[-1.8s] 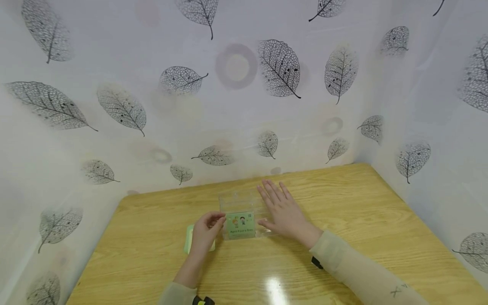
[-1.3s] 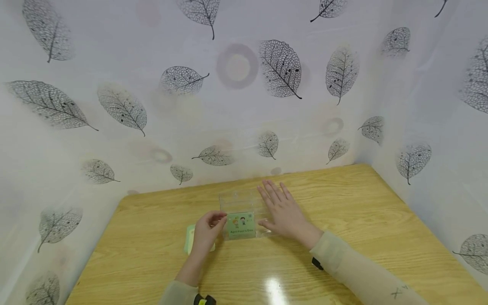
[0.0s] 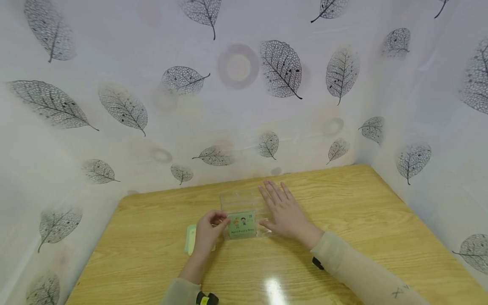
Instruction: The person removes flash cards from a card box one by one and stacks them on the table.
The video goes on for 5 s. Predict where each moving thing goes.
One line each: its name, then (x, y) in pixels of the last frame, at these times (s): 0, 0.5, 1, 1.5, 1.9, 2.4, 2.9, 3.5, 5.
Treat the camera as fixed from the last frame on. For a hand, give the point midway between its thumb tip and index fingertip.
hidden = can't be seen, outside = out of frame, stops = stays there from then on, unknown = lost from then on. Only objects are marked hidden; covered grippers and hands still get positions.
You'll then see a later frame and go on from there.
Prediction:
green April Fool's Day flash card: (242, 224) (241, 224) (240, 223) (239, 223) (238, 223) (237, 223) (236, 222) (235, 221) (231, 220)
left hand: (228, 219) (228, 218) (227, 217) (225, 216) (224, 215) (223, 214) (222, 214) (221, 214) (216, 212)

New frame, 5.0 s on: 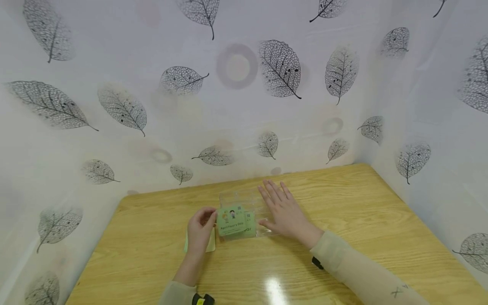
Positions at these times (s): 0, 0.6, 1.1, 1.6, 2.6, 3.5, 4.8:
green April Fool's Day flash card: (231, 220) (229, 221) (227, 222) (225, 222) (219, 225) (213, 228) (203, 235)
left hand: (216, 212) (214, 213) (212, 213) (210, 214) (204, 216) (198, 219) (187, 226)

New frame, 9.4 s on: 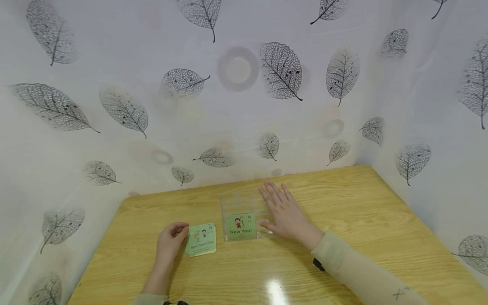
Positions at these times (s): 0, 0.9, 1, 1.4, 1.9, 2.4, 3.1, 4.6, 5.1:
left hand: (186, 228) (194, 224) (196, 224) (200, 223) (206, 223) (212, 223) (218, 222) (225, 220) (227, 221)

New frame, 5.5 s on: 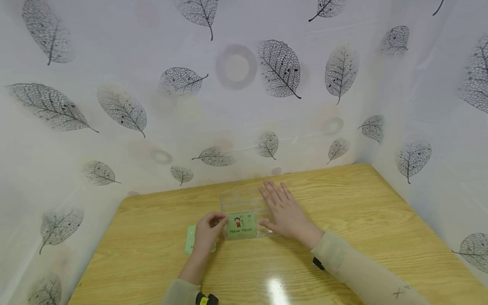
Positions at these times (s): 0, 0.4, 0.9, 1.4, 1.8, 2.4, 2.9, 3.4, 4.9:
green New Year flash card: (241, 225) (239, 224) (238, 224) (237, 223) (237, 222) (236, 221) (235, 220) (234, 219) (225, 225)
left hand: (226, 220) (226, 219) (224, 218) (223, 216) (223, 215) (221, 215) (221, 213) (219, 212) (210, 217)

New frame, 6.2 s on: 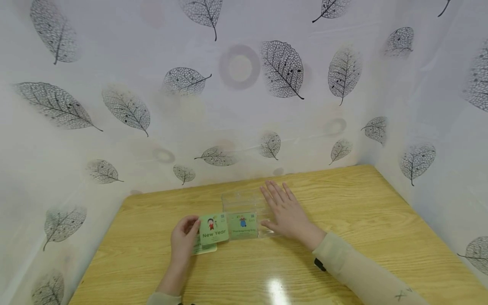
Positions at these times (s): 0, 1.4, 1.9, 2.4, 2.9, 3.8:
green New Year flash card: (213, 229) (203, 236) (203, 236) (203, 236) (202, 236) (204, 239)
left hand: (198, 220) (187, 227) stops

